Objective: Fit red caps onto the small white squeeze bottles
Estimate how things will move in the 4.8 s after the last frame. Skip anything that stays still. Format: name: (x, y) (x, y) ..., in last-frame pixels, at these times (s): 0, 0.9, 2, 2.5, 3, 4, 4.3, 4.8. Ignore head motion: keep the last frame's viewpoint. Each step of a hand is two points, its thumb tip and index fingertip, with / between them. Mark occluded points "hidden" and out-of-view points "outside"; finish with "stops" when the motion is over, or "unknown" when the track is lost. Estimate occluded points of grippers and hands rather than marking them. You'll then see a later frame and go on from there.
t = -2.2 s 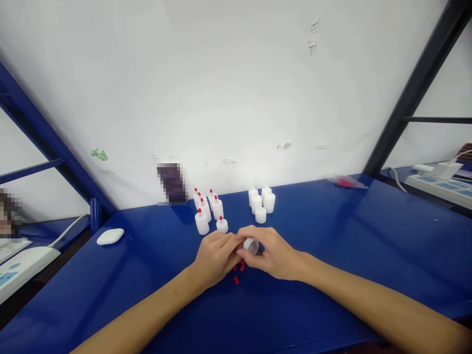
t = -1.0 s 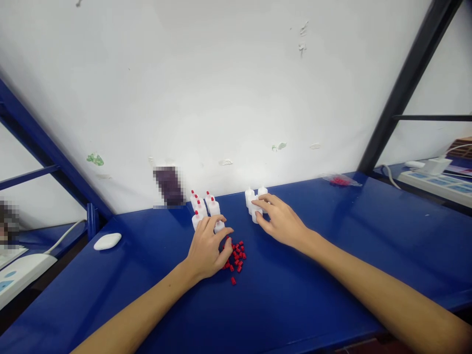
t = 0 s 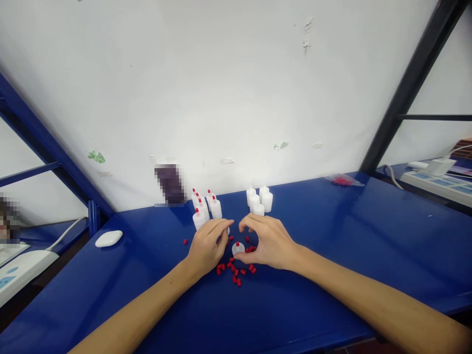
white nozzle lid: (238, 250) (251, 240) (252, 245) (267, 220) (266, 220) (244, 240) (261, 217) (258, 206)
pile of small red caps: (237, 267) (237, 267) (235, 266) (241, 260) (247, 255) (237, 265) stops
left hand: (225, 230)/(235, 223) (188, 231)/(184, 248) (232, 247)/(244, 237) (264, 269)/(267, 244) (248, 240)/(252, 239) (244, 244)/(234, 244) (218, 228)/(216, 236) (220, 227)/(219, 234)
right hand: (238, 253)/(242, 232) (248, 230)/(249, 236) (247, 233)/(246, 244) (266, 208)/(264, 219) (252, 219)/(258, 216) (233, 258)/(244, 249) (253, 222)/(255, 222) (260, 211)/(251, 202)

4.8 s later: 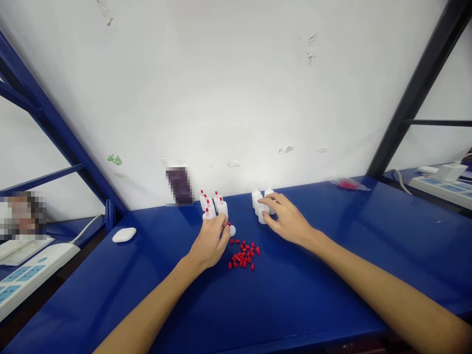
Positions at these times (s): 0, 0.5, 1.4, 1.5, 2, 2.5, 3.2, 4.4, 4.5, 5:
white nozzle lid: (232, 230) (232, 230) (243, 223) (251, 226) (252, 237) (249, 237) (277, 217) stops
white nozzle lid: hidden hidden hidden hidden (209, 216) (209, 216) (209, 216) (250, 231) (253, 234) (252, 243)
left hand: (228, 225)/(227, 232) (232, 230)/(228, 234) (228, 230)/(236, 226) (238, 232)/(243, 227) (248, 242)/(246, 243) (244, 238)/(240, 241) (243, 241)/(239, 242) (239, 234)/(246, 228) (242, 237)/(247, 231) (250, 245)/(242, 246)
right hand: (266, 212)/(257, 203) (269, 207)/(260, 209) (256, 229)/(249, 218) (253, 233)/(248, 215) (246, 244)/(246, 246) (239, 253)/(246, 243) (279, 218)/(278, 223) (252, 239)/(250, 226) (251, 241)/(248, 233) (242, 255)/(248, 249)

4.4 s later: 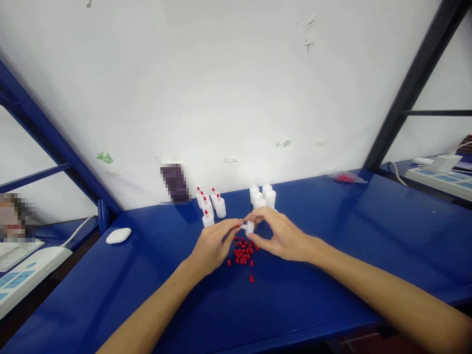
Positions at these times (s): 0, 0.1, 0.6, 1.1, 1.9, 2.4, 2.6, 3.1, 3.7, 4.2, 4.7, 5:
white nozzle lid: (249, 227) (251, 231) (251, 240) (271, 200) (271, 210) (272, 211) (273, 211) (273, 211) hidden hidden hidden hidden
white nozzle lid: (207, 218) (207, 218) (207, 218) (207, 218) (229, 224) (246, 229) (254, 235) (253, 241) (271, 206) stops
white nozzle lid: hidden hidden hidden hidden hidden hidden hidden hidden hidden hidden (225, 226) (250, 250)
left hand: (237, 231)/(244, 224) (240, 234)/(245, 228) (249, 242)/(240, 243) (239, 237)/(235, 244) (210, 216)/(214, 214) (231, 232)/(243, 225) (238, 238)/(248, 231) (251, 244)/(240, 246) (238, 239)/(235, 239) (230, 229)/(232, 221) (222, 219)/(223, 226) (240, 240)/(243, 249)
right hand: (250, 235)/(248, 222) (250, 238)/(246, 229) (240, 253)/(247, 246) (271, 200)/(269, 199) (273, 204)/(282, 207) (249, 239)/(251, 228) (247, 245)/(244, 235) (238, 264)/(251, 249) (269, 208)/(270, 211) (274, 206)/(270, 202) (247, 245)/(240, 229) (244, 259)/(246, 254)

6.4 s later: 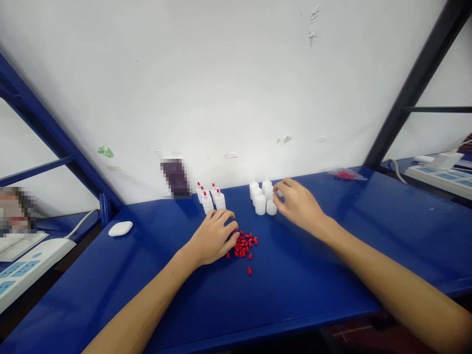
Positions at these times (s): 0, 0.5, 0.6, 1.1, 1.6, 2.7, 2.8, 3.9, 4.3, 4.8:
white nozzle lid: hidden (224, 226) (229, 222) (245, 229) (246, 231) (270, 192) (271, 192) (270, 196) (270, 196) hidden
white nozzle lid: hidden hidden hidden hidden hidden hidden (209, 203) (249, 226) (244, 235) (257, 217)
left hand: (238, 233)/(237, 232) (222, 223)/(229, 222) (225, 221)/(233, 218) (238, 231)/(245, 225) (238, 230)/(244, 223) (225, 217)/(223, 218) (214, 208)/(214, 201) (238, 227)/(245, 223) (239, 230)/(241, 228) (223, 221)/(221, 228)
right hand: (277, 194)/(274, 195) (271, 199)/(271, 195) (262, 210)/(261, 203) (246, 237)/(242, 228) (242, 238)/(235, 231) (272, 194)/(266, 187) (271, 196)/(265, 186) (244, 236)/(244, 225) (241, 242)/(237, 239) (251, 222)/(257, 226)

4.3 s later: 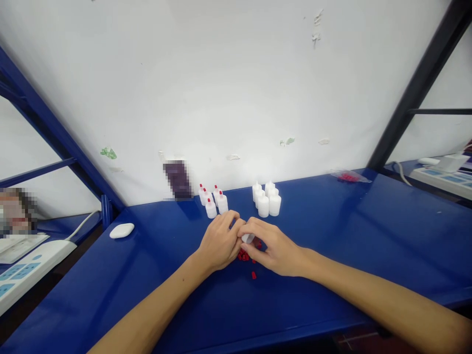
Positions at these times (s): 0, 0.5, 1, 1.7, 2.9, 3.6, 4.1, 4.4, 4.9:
white nozzle lid: (248, 238) (260, 220) (262, 216) hidden (262, 215) hidden hidden hidden hidden
white nozzle lid: (210, 206) (210, 206) (212, 208) (228, 213) hidden (261, 212) (265, 213) (267, 214) hidden
white nozzle lid: hidden hidden hidden hidden (213, 213) (213, 213) (217, 214) (224, 213) (237, 220)
left hand: (243, 233)/(244, 231) (226, 223)/(223, 231) (221, 215)/(223, 212) (218, 215)/(229, 207) (235, 229)/(233, 238) (223, 225)/(230, 227) (213, 215)/(218, 215) (215, 215)/(225, 212) (227, 222)/(236, 218)
right hand: (244, 246)/(240, 242) (255, 225)/(260, 229) (266, 220)/(261, 219) (251, 230)/(255, 222) (247, 243)/(265, 247) (265, 215)/(258, 213) (270, 212)/(266, 212) (275, 209)/(282, 219) (271, 208)/(277, 216)

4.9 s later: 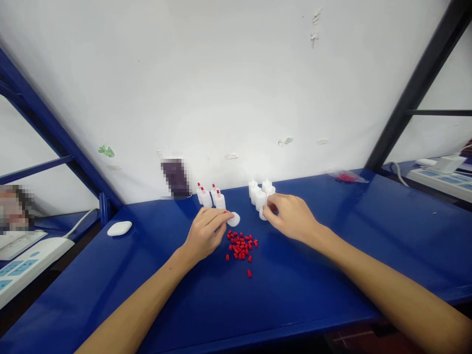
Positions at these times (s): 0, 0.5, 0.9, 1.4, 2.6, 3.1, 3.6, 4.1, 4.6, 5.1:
white nozzle lid: (233, 219) (249, 235) (245, 235) (264, 204) (263, 208) (263, 208) hidden hidden hidden hidden
white nozzle lid: (219, 218) (219, 218) hidden hidden (247, 229) (245, 239) (261, 204) (265, 207) stops
white nozzle lid: hidden hidden hidden hidden (218, 198) (218, 198) (218, 198) (218, 198) (219, 199) (230, 214)
left hand: (224, 220)/(233, 217) (240, 231)/(247, 229) (245, 231)/(239, 237) (228, 226)/(227, 231) (236, 231)/(243, 229) (246, 238)/(237, 242) (226, 222)/(218, 232) (221, 215)/(225, 204) (220, 207)/(224, 192) (221, 210)/(228, 208)
right hand: (267, 207)/(273, 215) (245, 247)/(248, 233) (241, 245)/(239, 240) (268, 202)/(259, 197) (244, 241)/(235, 220) (237, 253)/(238, 246) (266, 204)/(257, 202) (266, 202)/(259, 202) (269, 202)/(260, 191) (272, 202)/(263, 197)

